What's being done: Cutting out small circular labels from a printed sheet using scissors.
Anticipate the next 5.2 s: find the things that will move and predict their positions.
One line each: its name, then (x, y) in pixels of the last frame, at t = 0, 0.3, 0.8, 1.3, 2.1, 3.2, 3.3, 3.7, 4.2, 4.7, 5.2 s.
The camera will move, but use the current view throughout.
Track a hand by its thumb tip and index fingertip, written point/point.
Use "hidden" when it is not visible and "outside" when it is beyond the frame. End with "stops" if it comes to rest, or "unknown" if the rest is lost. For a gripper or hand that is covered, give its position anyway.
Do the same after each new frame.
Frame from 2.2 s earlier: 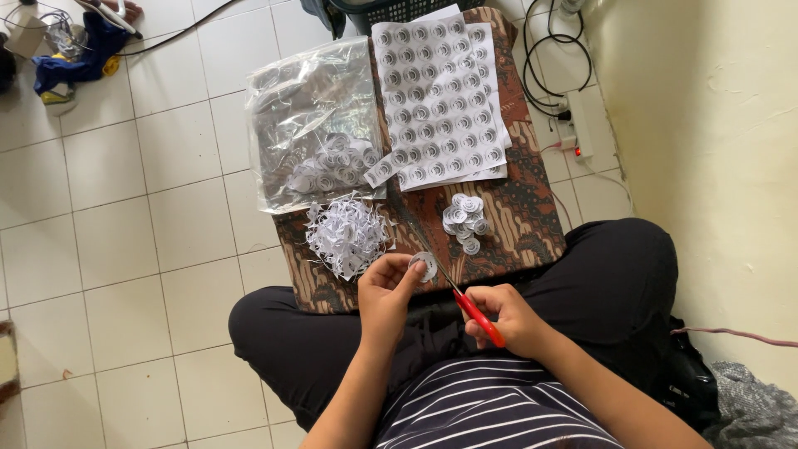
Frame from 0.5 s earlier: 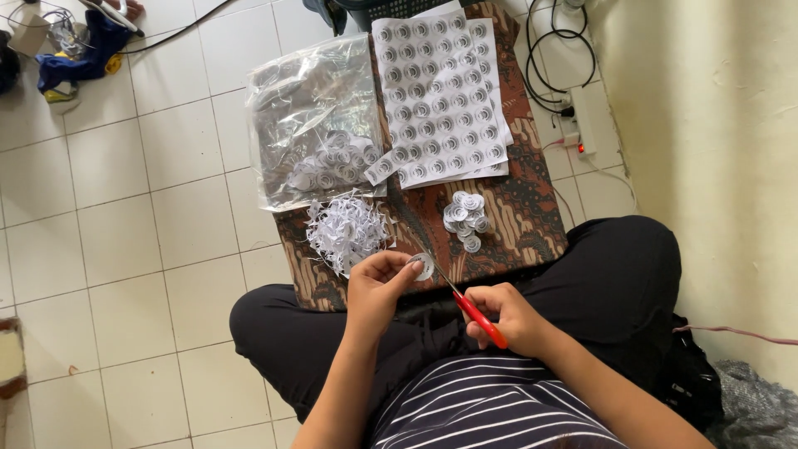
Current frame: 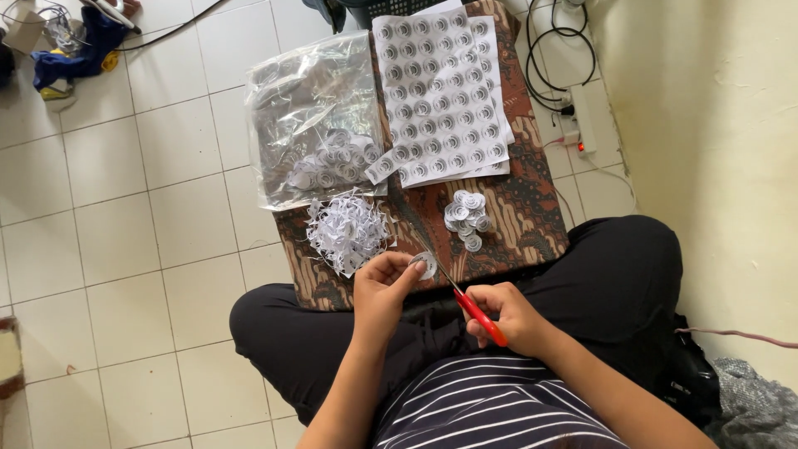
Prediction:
left hand: (424, 261)/(418, 262) (425, 259)/(422, 261) (416, 258)/(414, 262) (428, 260)/(423, 262) (427, 263)/(421, 263) (428, 266)/(423, 267) (428, 267)/(422, 267) (425, 268)/(420, 269) (423, 270)/(416, 267) (418, 267)/(423, 269) (417, 278)/(419, 279)

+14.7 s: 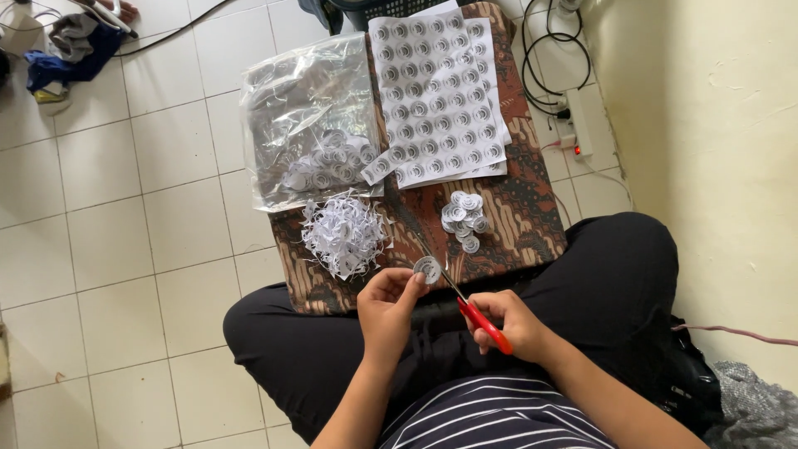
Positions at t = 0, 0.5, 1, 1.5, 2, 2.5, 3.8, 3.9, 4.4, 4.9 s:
red-handled scissors: (466, 304) (465, 302) (465, 303) (464, 303) (467, 302) (471, 299) (457, 282) (457, 280) (457, 281) (454, 274)
round printed paper label: (426, 269) (427, 273) (424, 273) (423, 273) (428, 272) (432, 269) (420, 257) (418, 256) (420, 255) (417, 246)
left hand: (422, 275)/(417, 274) (423, 277)/(418, 277) (420, 278)/(415, 276) (418, 276)/(412, 274) (421, 269)/(416, 268) (426, 269)/(424, 268) (423, 260)/(423, 264) (422, 259)/(423, 264) (423, 256)/(423, 263) (417, 248)/(413, 261)
right hand: (470, 339)/(472, 333) (468, 340)/(469, 331) (468, 338)/(472, 334) (466, 337)/(472, 334) (471, 336)/(476, 333) (471, 326)/(478, 327) (460, 303)/(469, 309) (461, 302)/(467, 306) (460, 306)/(468, 311) (453, 298)/(462, 303)

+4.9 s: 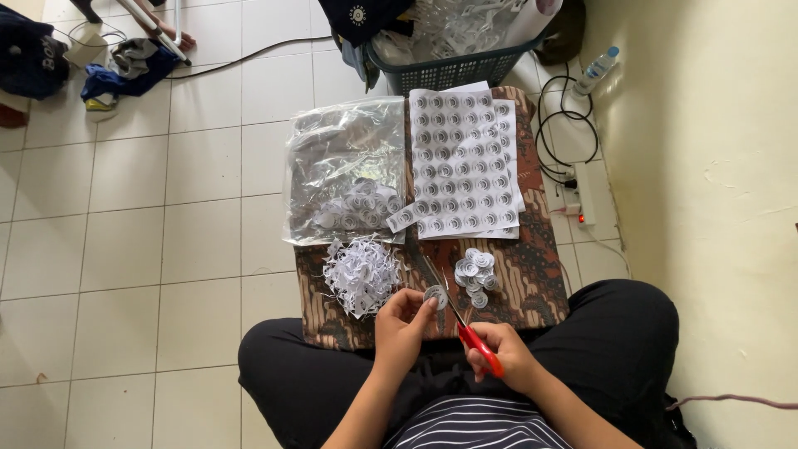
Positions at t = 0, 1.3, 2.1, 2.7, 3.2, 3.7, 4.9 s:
right hand: (465, 352)/(471, 356) (468, 354)/(474, 359) (468, 357)/(472, 361) (470, 360)/(473, 362) (472, 368)/(477, 368) stops

